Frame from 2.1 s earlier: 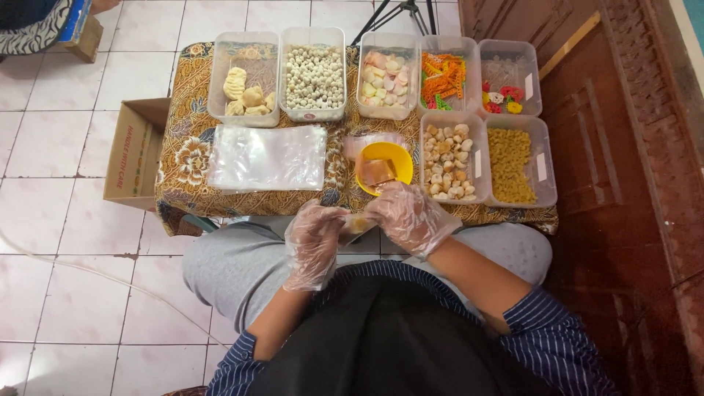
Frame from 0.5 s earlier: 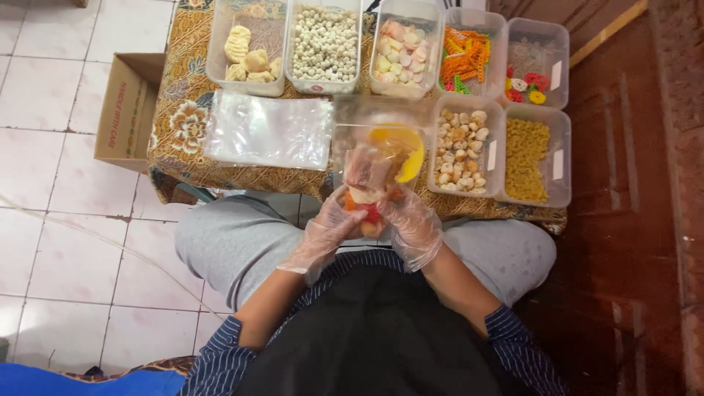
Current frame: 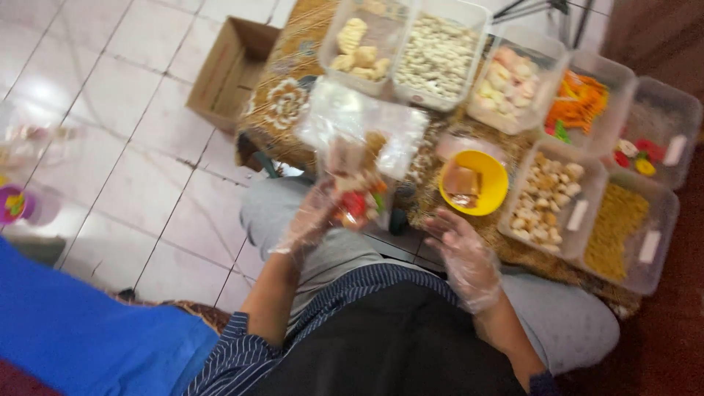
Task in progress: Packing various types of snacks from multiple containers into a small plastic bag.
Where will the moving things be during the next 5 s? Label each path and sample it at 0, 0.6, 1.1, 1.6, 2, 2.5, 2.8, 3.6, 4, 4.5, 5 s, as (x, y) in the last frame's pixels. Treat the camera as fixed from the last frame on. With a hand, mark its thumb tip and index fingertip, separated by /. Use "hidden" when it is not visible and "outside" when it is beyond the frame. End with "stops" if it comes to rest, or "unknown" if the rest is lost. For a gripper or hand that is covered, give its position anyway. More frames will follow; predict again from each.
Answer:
clear plastic bag filled with mixed snacks: (356, 176) (235, 95) hidden hidden hidden hidden hidden hidden hidden hidden hidden
small clear plastic pouch: hidden hidden hidden hidden hidden hidden hidden hidden (474, 147) (508, 128) (481, 230)
left hand: (346, 188)/(340, 173) (184, 47)/(171, 41) (332, 144)/(336, 145) (399, 170)/(399, 169) (342, 181)/(353, 189) (367, 190)/(364, 194) (351, 196)/(338, 194) (364, 210)/(351, 211) (404, 220)/(403, 222) (396, 243)/(406, 228) (469, 263)/(492, 208)
right hand: (444, 238)/(441, 209) (461, 226)/(454, 208) (493, 235)/(492, 219) (512, 242)/(514, 238) (481, 228)/(460, 250) (505, 234)/(475, 244) (499, 239)/(474, 238) (495, 207)/(491, 202) (499, 151)/(500, 158) (521, 140)/(520, 138) (484, 217)/(493, 207)

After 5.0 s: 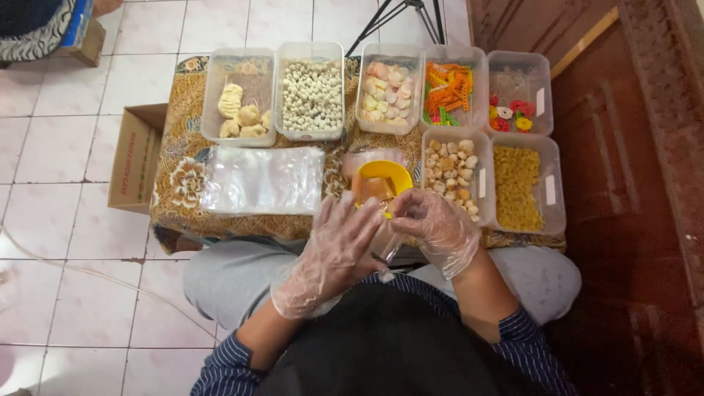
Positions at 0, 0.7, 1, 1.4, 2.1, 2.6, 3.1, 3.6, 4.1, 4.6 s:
small clear plastic pouch: (386, 236) (403, 250) (390, 248) (393, 247) (390, 247) (382, 237) (377, 235) (375, 246) (377, 255) (367, 243)
left hand: (387, 271)/(380, 218) (401, 288)/(404, 225) (380, 280)/(382, 220) (393, 282)/(384, 221) (404, 253)/(393, 223) (390, 239)/(382, 214) (382, 232)/(378, 220) (385, 246)/(373, 189) (387, 268)/(383, 239) (376, 257)/(377, 231)
right hand: (387, 223)/(393, 211) (410, 232)/(412, 217) (410, 239)/(404, 220) (404, 251)/(409, 222) (399, 243)/(404, 228) (392, 245)/(392, 239) (373, 238)/(373, 229) (402, 249)/(389, 250) (387, 268)/(384, 263) (437, 236)/(419, 225)

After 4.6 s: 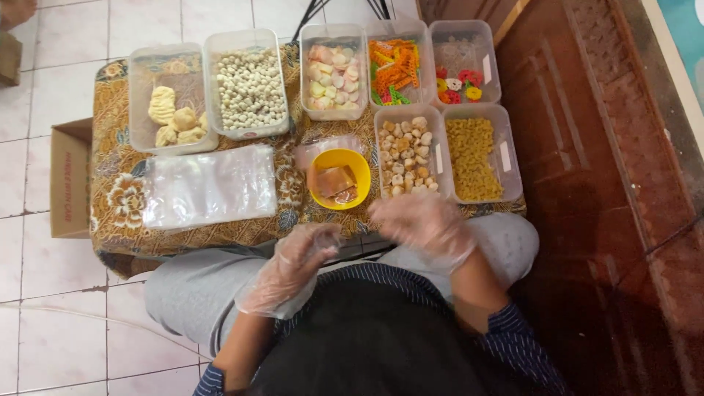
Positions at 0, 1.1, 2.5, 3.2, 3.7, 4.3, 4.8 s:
small clear plastic pouch: (328, 241) (214, 228) (230, 216) (239, 212) (228, 214) (234, 214) (263, 208)
left hand: (338, 253)/(337, 227) (227, 236)/(213, 220) (252, 221)/(227, 199) (262, 217)/(235, 193) (251, 219)/(223, 200) (257, 219)/(231, 198) (278, 214)/(252, 192)
right hand: (393, 225)/(375, 216) (277, 157)/(269, 143) (237, 125)/(237, 121) (237, 146)/(236, 147) (264, 116)/(272, 117) (252, 101)/(253, 98) (231, 202)/(231, 199)

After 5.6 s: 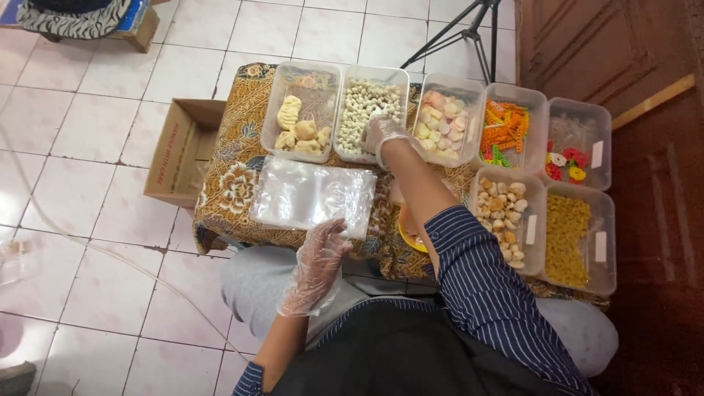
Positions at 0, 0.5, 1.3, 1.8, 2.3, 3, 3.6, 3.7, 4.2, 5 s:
small clear plastic pouch: (338, 232) (354, 227) (374, 239) (351, 237) (362, 239) (387, 252) (385, 250) (380, 246) (346, 242) (341, 242)
left hand: (355, 243)/(340, 217) (367, 243)/(353, 214) (383, 254)/(371, 225) (363, 247)/(350, 221) (377, 250)/(362, 223) (410, 264)/(388, 236) (398, 265)/(378, 238) (395, 260)/(377, 234) (360, 244)/(351, 234) (355, 245)/(346, 233)
right hand: (369, 145)/(361, 144) (368, 173)/(367, 177) (385, 177)/(381, 154) (365, 180)/(370, 153) (385, 170)/(393, 166) (390, 241)/(396, 236) (388, 240)/(392, 236) (395, 221)/(396, 225) (357, 163)/(372, 165) (382, 177)/(374, 164)

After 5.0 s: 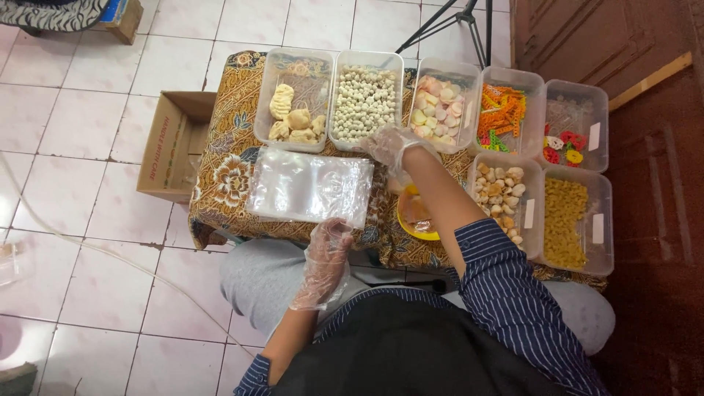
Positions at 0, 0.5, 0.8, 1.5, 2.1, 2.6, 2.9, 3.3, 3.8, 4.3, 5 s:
small clear plastic pouch: (339, 231) (347, 222) (354, 222) (346, 227) (337, 222) (344, 222) (354, 221) (350, 227) (342, 224) (348, 224) (364, 232)
left hand: (353, 234)/(343, 222) (364, 232)/(344, 209) (371, 236)/(347, 211) (353, 226)/(348, 218) (349, 229)/(339, 216) (355, 229)/(342, 209) (366, 225)/(352, 205) (358, 229)/(351, 218) (354, 228)/(345, 218) (362, 225)/(350, 211) (377, 234)/(365, 215)
right hand: (378, 164)/(369, 151) (359, 153)/(363, 152) (372, 207)/(357, 213) (368, 156)/(378, 148) (365, 145)/(367, 146) (372, 143)/(359, 141) (358, 220)/(346, 211) (408, 190)/(375, 171) (347, 153)/(358, 150) (367, 162)/(364, 159) (408, 194)/(363, 175)

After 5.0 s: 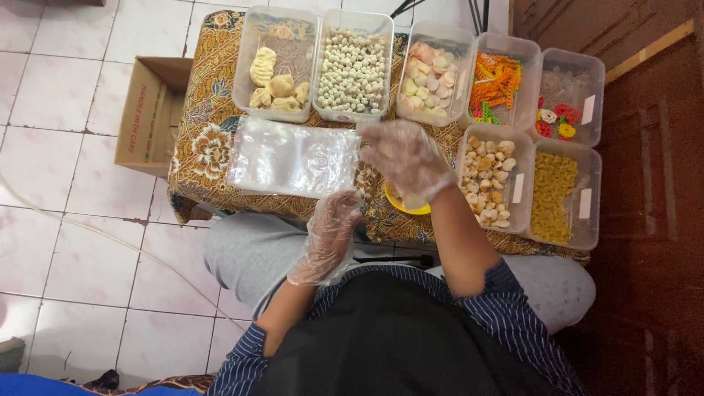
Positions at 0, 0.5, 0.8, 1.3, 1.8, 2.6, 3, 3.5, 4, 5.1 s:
small clear plastic pouch: (349, 204) (330, 202) (324, 198) (334, 194) (350, 203) (324, 200) (330, 198) (343, 195) (362, 199) (334, 200)
left hand: (363, 206)/(351, 186) (340, 210)/(331, 191) (335, 206)/(327, 189) (348, 202)/(334, 181) (361, 205)/(351, 190) (335, 202)/(329, 190) (340, 206)/(331, 188) (356, 200)/(346, 181) (375, 209)/(367, 189) (345, 205)/(337, 188)
right hand: (393, 162)/(346, 142) (345, 123)/(355, 106) (340, 115)/(347, 108) (349, 143)/(343, 142) (373, 165)/(349, 165) (341, 110)/(334, 108) (344, 98)/(342, 92) (342, 125)/(345, 122) (381, 178)/(376, 171) (361, 111)/(343, 87)

